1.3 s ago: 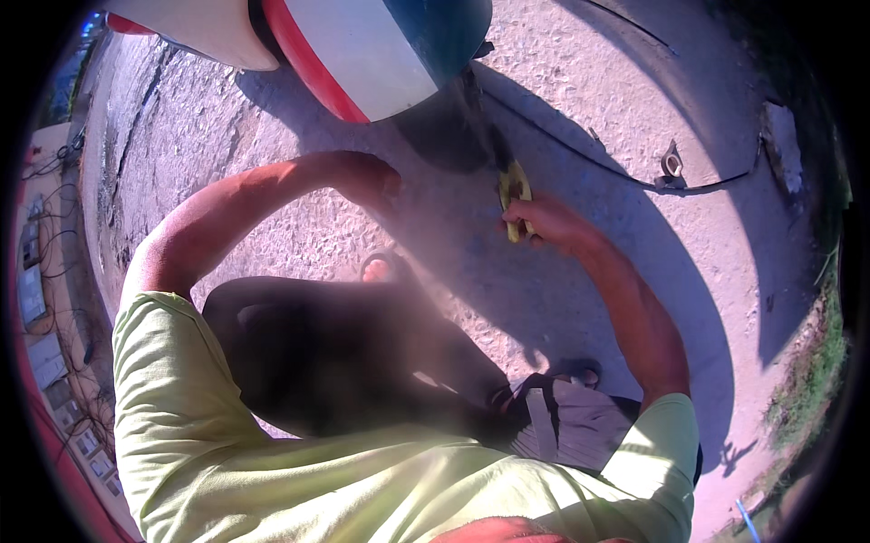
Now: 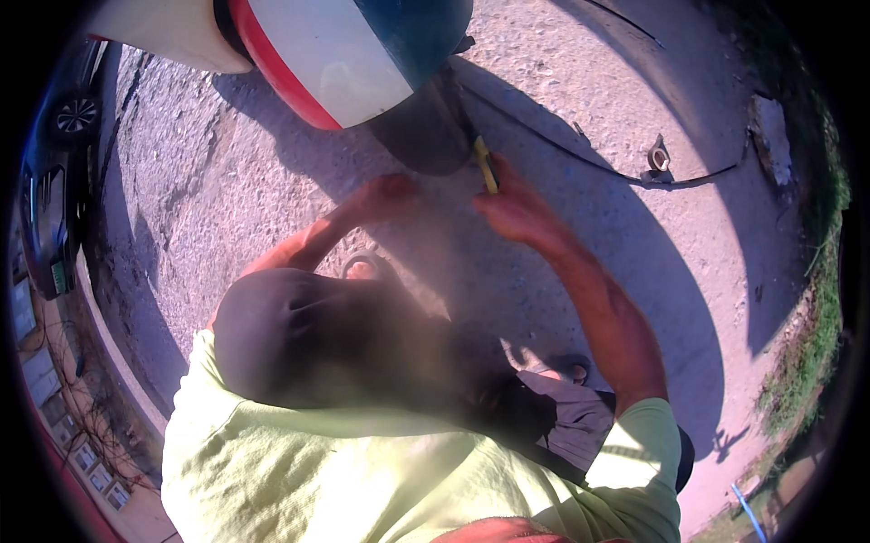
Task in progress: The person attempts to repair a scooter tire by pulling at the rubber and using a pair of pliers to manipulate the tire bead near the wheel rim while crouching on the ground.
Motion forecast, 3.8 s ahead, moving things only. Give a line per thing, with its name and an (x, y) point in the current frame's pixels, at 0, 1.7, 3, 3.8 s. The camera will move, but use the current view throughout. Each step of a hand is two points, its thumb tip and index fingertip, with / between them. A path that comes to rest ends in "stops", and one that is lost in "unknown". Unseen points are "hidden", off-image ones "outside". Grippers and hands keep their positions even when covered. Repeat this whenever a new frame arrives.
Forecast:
right hand: (482, 194)/(491, 156) (498, 192)/(485, 166) (486, 193)/(516, 136) (483, 187)/(511, 129)

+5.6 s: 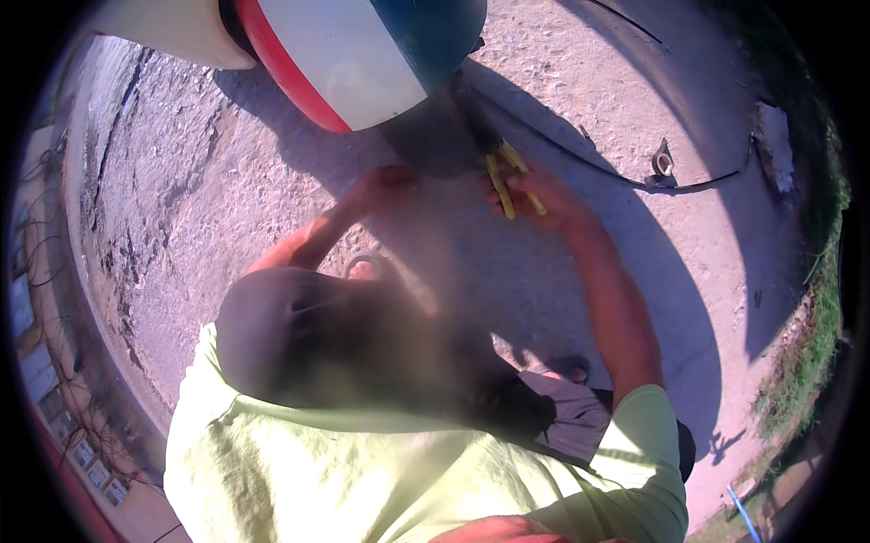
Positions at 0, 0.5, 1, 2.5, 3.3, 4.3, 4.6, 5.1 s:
left hand: (412, 188)/(414, 180) (411, 187)/(412, 178) (409, 189)/(412, 181) (509, 163)/(520, 157) (522, 165)/(529, 149) unknown
right hand: (507, 178)/(490, 162) (501, 169)/(486, 170) (520, 157)/(492, 173) (507, 213)/(522, 150) (523, 201)/(527, 149) (493, 185)/(501, 157) (513, 196)/(505, 183) (531, 190)/(498, 187)

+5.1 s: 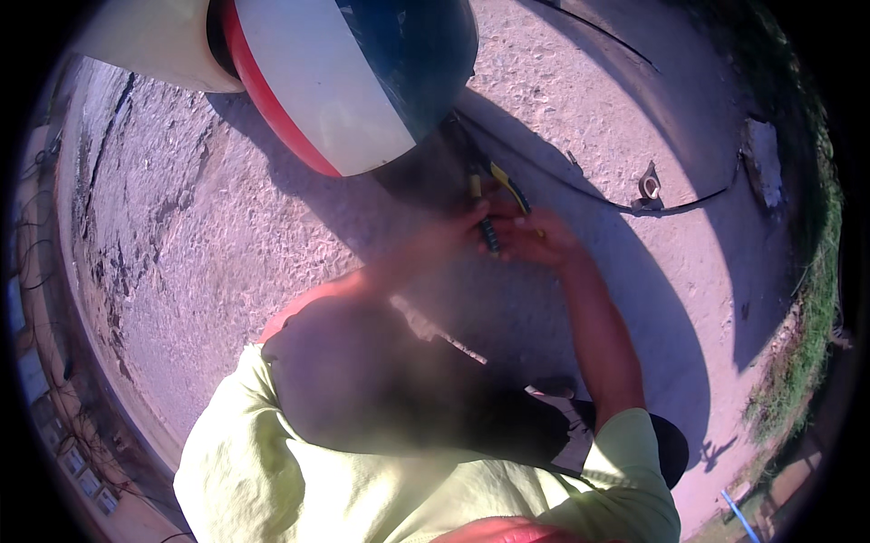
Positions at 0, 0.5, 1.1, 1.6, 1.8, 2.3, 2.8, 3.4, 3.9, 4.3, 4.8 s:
left hand: (479, 200)/(501, 190) (489, 203)/(501, 184) (475, 201)/(507, 203) (483, 205)/(510, 210) (476, 201)/(499, 205) (475, 205)/(499, 208) (447, 211)/(473, 215) (451, 210)/(469, 210) (454, 211)/(472, 212) (456, 209)/(478, 211) (451, 210)/(472, 217)
right hand: (518, 217)/(486, 212) (479, 228)/(477, 200) (524, 211)/(482, 208) (498, 237)/(487, 222) (491, 235)/(479, 208) (496, 230)/(481, 217) (513, 220)/(486, 195) (497, 230)/(490, 187) (483, 222)/(488, 184) (488, 229)/(485, 187) (510, 216)/(486, 213)

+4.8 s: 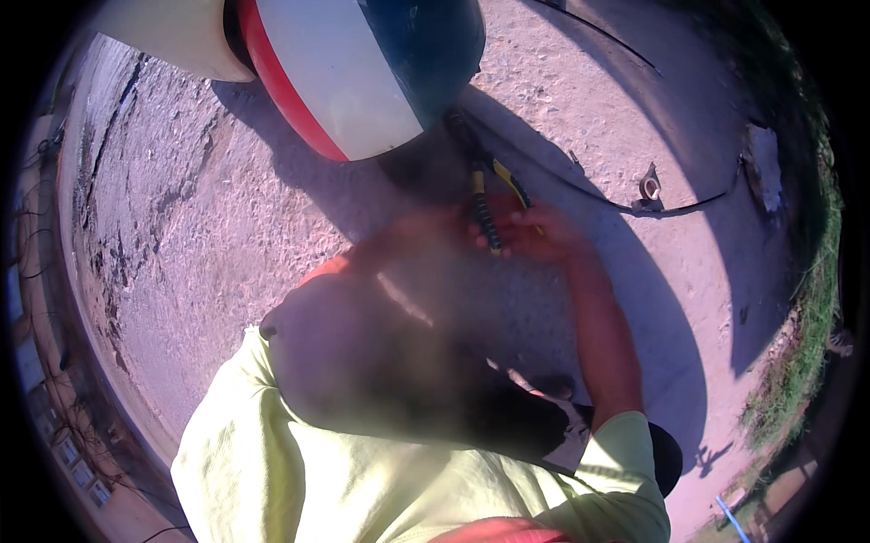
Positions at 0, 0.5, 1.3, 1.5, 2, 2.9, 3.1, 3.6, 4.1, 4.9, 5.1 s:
right hand: (512, 213)/(488, 210) (510, 222)/(503, 191) (491, 219)/(488, 193) (491, 217)/(481, 209) (489, 220)/(488, 196) (479, 218)/(483, 192) (498, 214)/(479, 208) (497, 214)/(490, 181) (490, 208)/(478, 193) (491, 211)/(489, 191) (480, 205)/(484, 180)

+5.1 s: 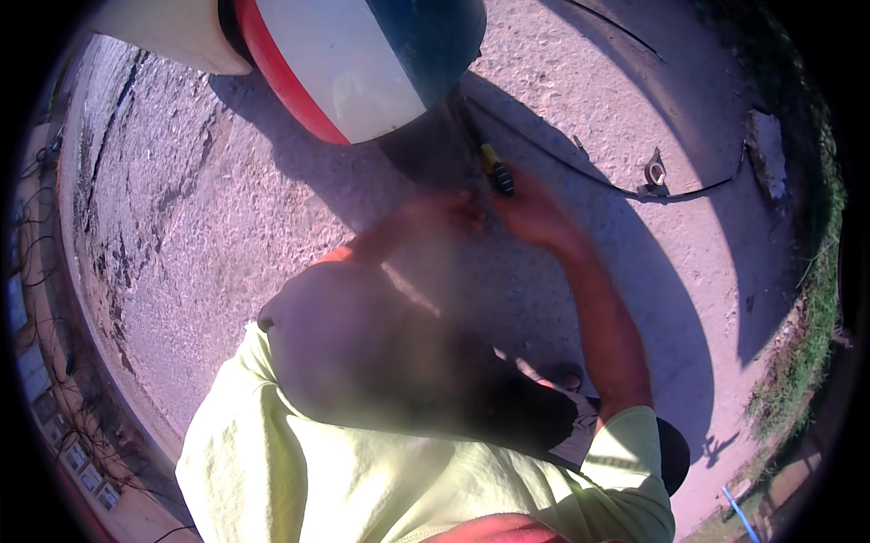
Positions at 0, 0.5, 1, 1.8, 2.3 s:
right hand: (484, 190)/(487, 165) (511, 190)/(487, 169) (499, 193)/(493, 163) (508, 194)/(502, 169) (503, 190)/(503, 150)

